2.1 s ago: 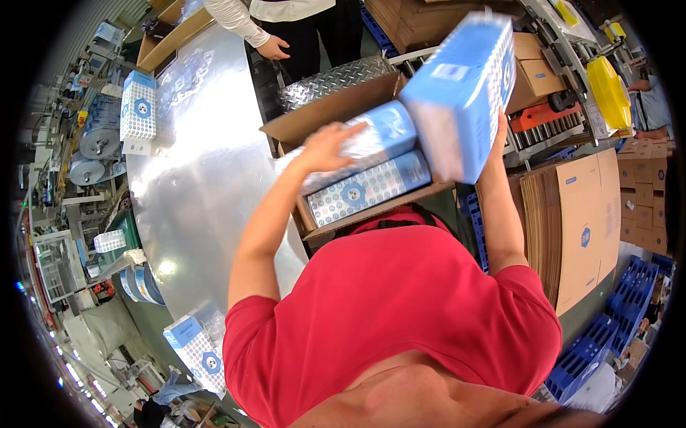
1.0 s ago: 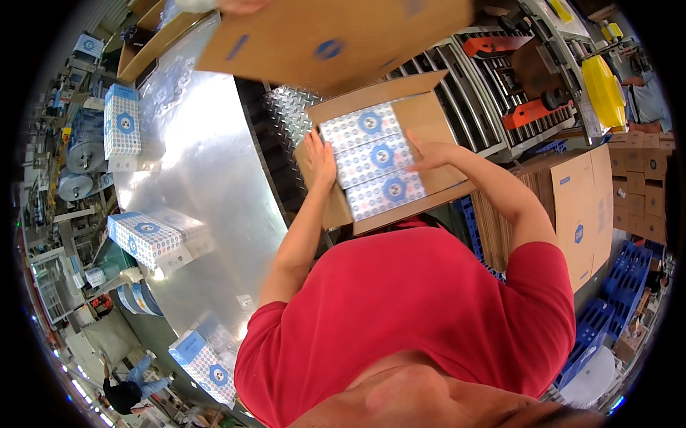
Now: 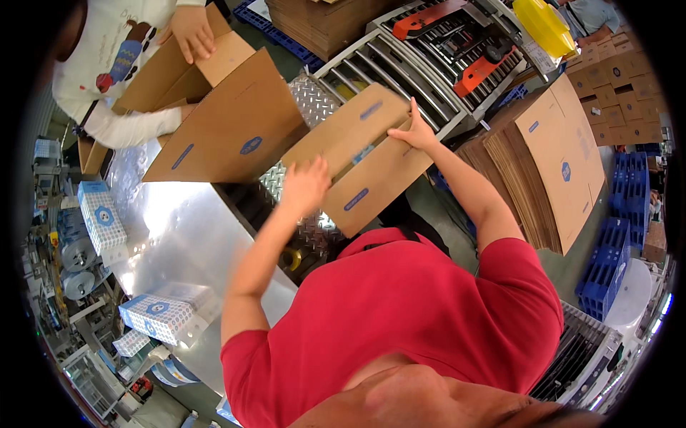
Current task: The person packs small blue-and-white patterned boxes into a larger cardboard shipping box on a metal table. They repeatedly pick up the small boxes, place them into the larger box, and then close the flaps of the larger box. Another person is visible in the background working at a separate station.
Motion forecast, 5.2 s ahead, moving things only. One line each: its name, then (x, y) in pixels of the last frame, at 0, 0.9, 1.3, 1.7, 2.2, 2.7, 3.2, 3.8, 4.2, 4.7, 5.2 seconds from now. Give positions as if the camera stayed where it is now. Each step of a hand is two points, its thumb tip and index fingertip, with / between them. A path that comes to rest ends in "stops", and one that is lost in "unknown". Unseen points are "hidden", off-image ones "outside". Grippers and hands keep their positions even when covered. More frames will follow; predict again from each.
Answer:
cardboard shipping box: (361, 158) (449, 31) (468, 34) (468, 34) hidden hidden hidden hidden hidden hidden hidden
cardboard shipping box: (562, 158) (562, 158) (563, 158) (545, 181) (423, 121) (402, 178) (342, 215) (309, 205) (376, 150) (350, 180) (350, 171)
left hand: (322, 177)/(318, 158) (408, 43)/(382, 37) (403, 163)/(399, 168) (429, 181)/(429, 187) (311, 166)/(315, 151) (265, 220)/(260, 204) (225, 264)/(210, 258) (241, 241)/(202, 232) (292, 214)/(301, 213) (425, 187)/(407, 160) (317, 226)/(302, 218)
right hand: (390, 131)/(413, 99) (436, 57)/(437, 41) (517, 153)/(524, 129) (474, 210)/(470, 192) (424, 230)/(427, 206) (383, 162)/(374, 133) (385, 250)/(384, 227) (281, 152)/(299, 123) (440, 114)/(440, 104) (408, 139)/(397, 106) (414, 139)/(408, 102)

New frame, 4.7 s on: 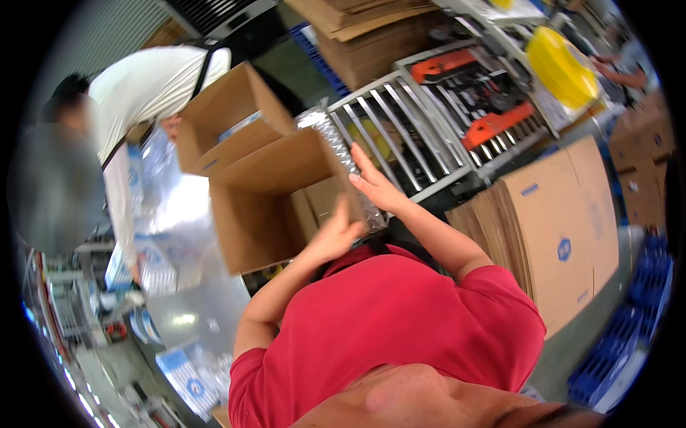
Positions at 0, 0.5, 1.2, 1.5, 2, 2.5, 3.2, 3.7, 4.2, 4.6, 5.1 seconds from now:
cardboard shipping box: (287, 201) (312, 199) (285, 196) (251, 202) (240, 215) stops
blue-and-white patterned pack: hidden (106, 285) (123, 260) (141, 251) (145, 248) (186, 260) (205, 270) (210, 175) (377, 143) (274, 153) (321, 212)
blue-and-white patterned pack: hidden hidden (87, 274) (87, 274) (87, 274) (112, 259) (158, 255) (169, 257) (180, 183) (304, 236) (298, 237)
left hand: (353, 227)/(348, 197) (286, 238)/(279, 228) (150, 253)/(133, 254) (160, 258)/(139, 237) (158, 253)/(140, 236) (138, 229)/(133, 221) (176, 298)/(175, 295) (195, 248)/(180, 222) (202, 224)/(183, 196) (297, 259)/(302, 239) (181, 232)/(167, 212)
right hand: (353, 178)/(358, 147) (368, 180)/(365, 143) (335, 181)/(336, 163) (290, 187)/(270, 159) (207, 238)/(182, 222) (212, 252)/(187, 241) (215, 256)/(190, 260) (248, 191)/(231, 152) (374, 150)/(357, 138) (298, 200)/(281, 164) (317, 219)/(302, 215)

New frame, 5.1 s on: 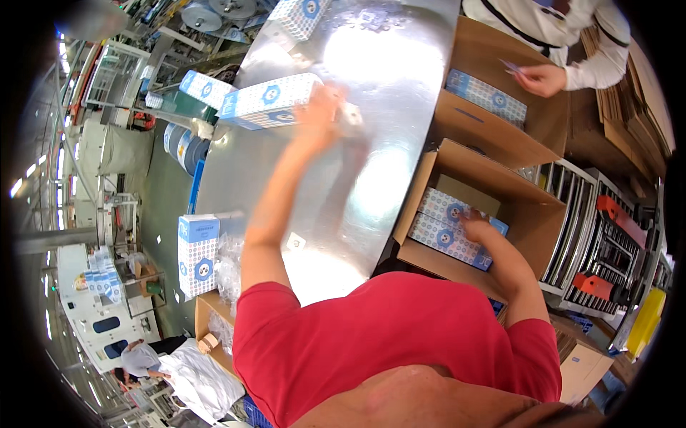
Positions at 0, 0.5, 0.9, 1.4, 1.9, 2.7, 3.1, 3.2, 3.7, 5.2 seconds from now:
blue-and-white patterned pack: (459, 213) (475, 218) (475, 218) (475, 218) (475, 218) hidden hidden hidden hidden hidden
blue-and-white patterned pack: (273, 102) (371, 162) (372, 178) (394, 231) (588, 279) (465, 202) (471, 202) stops
blue-and-white patterned pack: (207, 89) (207, 89) (263, 128) (331, 163) (506, 203) (453, 252) stops
small clear plastic hook: (296, 243) (296, 243) (296, 243) (296, 243) (296, 243) (296, 243) (296, 243) (296, 243) (315, 250) hidden
small clear plastic hook: hidden hidden hidden hidden hidden hidden (268, 272) (280, 257) (305, 247) hidden
left hand: (342, 133)/(346, 99) (307, 99)/(296, 76) (284, 169)/(284, 155) (345, 163)/(342, 118) (434, 220)/(456, 176) (391, 234)/(394, 218) (288, 270)/(274, 265) (303, 255)/(291, 248) (311, 258)/(302, 246) (305, 258)/(297, 247)
right hand: (470, 233)/(458, 214) (399, 173)/(363, 164) (395, 176)/(353, 166) (421, 234)/(398, 199) (590, 290)/(594, 266) (483, 203)/(465, 184) (404, 212)/(386, 194) (364, 221)/(340, 196) (320, 254)/(294, 241) (452, 202)/(446, 195)

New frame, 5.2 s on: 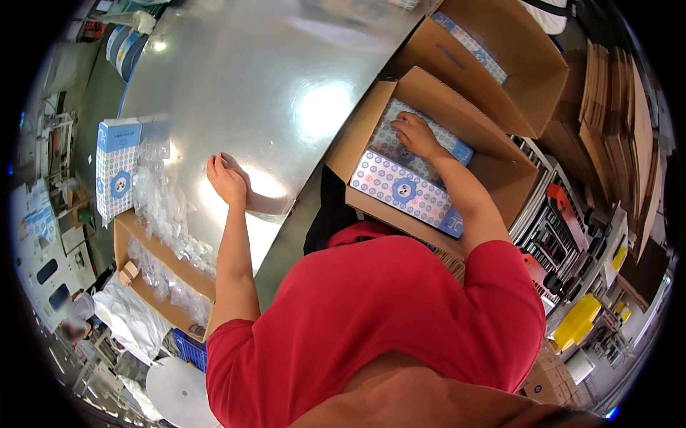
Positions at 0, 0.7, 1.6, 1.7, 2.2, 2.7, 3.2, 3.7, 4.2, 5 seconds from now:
blue-and-white patterned pack: hidden hidden (101, 1) (101, 1) (101, 1) outside (306, 105) (317, 97) (300, 108) (300, 131)
left hand: (226, 168)/(219, 154) (236, 152)/(225, 138) (301, 88)/(292, 67) (301, 89)/(292, 68) (286, 49)/(276, 33) outside (292, 195)/(307, 171) (300, 184)/(320, 162) outside (269, 77)/(273, 25)
right hand: (402, 133)/(397, 125) (390, 145)/(381, 127) (409, 181)/(417, 163) (411, 176)/(418, 164) (412, 171)/(420, 162) (411, 176)/(417, 164) (325, 142)/(301, 90) (329, 140)/(294, 104) (330, 146)/(292, 101) (318, 131)/(288, 104)

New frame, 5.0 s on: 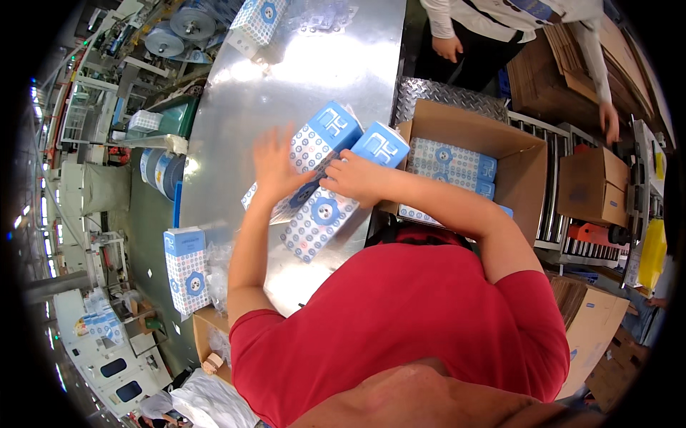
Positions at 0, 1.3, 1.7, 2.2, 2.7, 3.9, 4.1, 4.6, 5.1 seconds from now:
cardboard shipping box: (466, 177) (466, 177) (477, 185) (506, 189) (514, 188) (625, 196) (622, 209) stops
cardboard shipping box: (592, 337) (592, 337) (592, 337) (592, 337) (592, 337) (592, 337) (612, 328) (601, 347) (552, 347)
blue-and-white patterned pack: (343, 195) (493, 153) (556, 160) (556, 160) (556, 160) hidden hidden hidden hidden
blue-and-white patterned pack: (305, 158) (522, 185) (559, 184) (559, 184) (559, 184) hidden hidden hidden hidden
left hand: (305, 168)/(292, 127) (453, 174)/(462, 153) (412, 148)/(407, 133) (457, 194)/(458, 173) (517, 137)/(528, 121) (589, 162)/(581, 138) (579, 185)/(571, 181) (478, 233)/(478, 228) (515, 261)/(511, 267)
right hand: (359, 197)/(328, 183) (466, 189)/(478, 150) (540, 181)/(561, 170) (506, 224)/(519, 191) (516, 211)/(551, 203) (583, 260)/(595, 256) (570, 297)/(590, 293) (569, 296)/(585, 288) (461, 290)/(476, 277)

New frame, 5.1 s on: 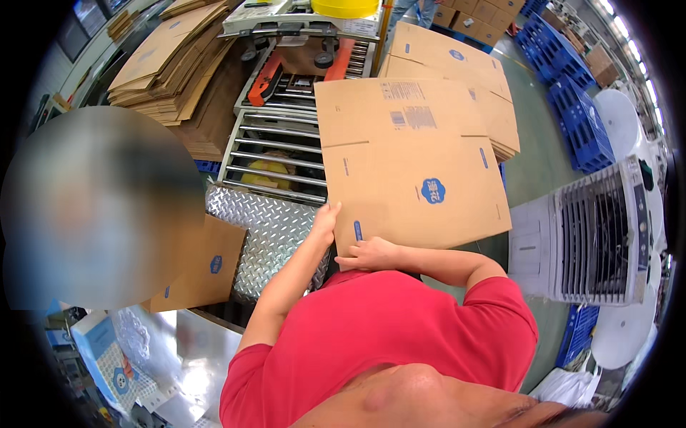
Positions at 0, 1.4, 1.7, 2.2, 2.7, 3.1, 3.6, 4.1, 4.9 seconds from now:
cardboard shipping box: (413, 166) (243, 275) (235, 273) (265, 241) (270, 219) (269, 224) (264, 244) (252, 283) (237, 299)
blue-and-white patterned pack: hidden hidden hidden hidden outside outside outside outside (217, 403)
left hand: (338, 200)/(345, 202) (251, 338)/(243, 342) (259, 362)/(222, 326) (234, 304)/(238, 287) (262, 270)/(245, 254) (277, 238)/(256, 222) (265, 291)/(270, 305) (226, 364)/(218, 366) (249, 416)/(245, 410)
right hand: (360, 265)/(346, 251) (265, 313)/(278, 300) (252, 290)/(240, 295) (283, 220)/(258, 207) (312, 133)/(306, 151) (292, 169)/(271, 142) (277, 182)/(272, 181) (228, 228)/(208, 218) (239, 356)/(233, 379)

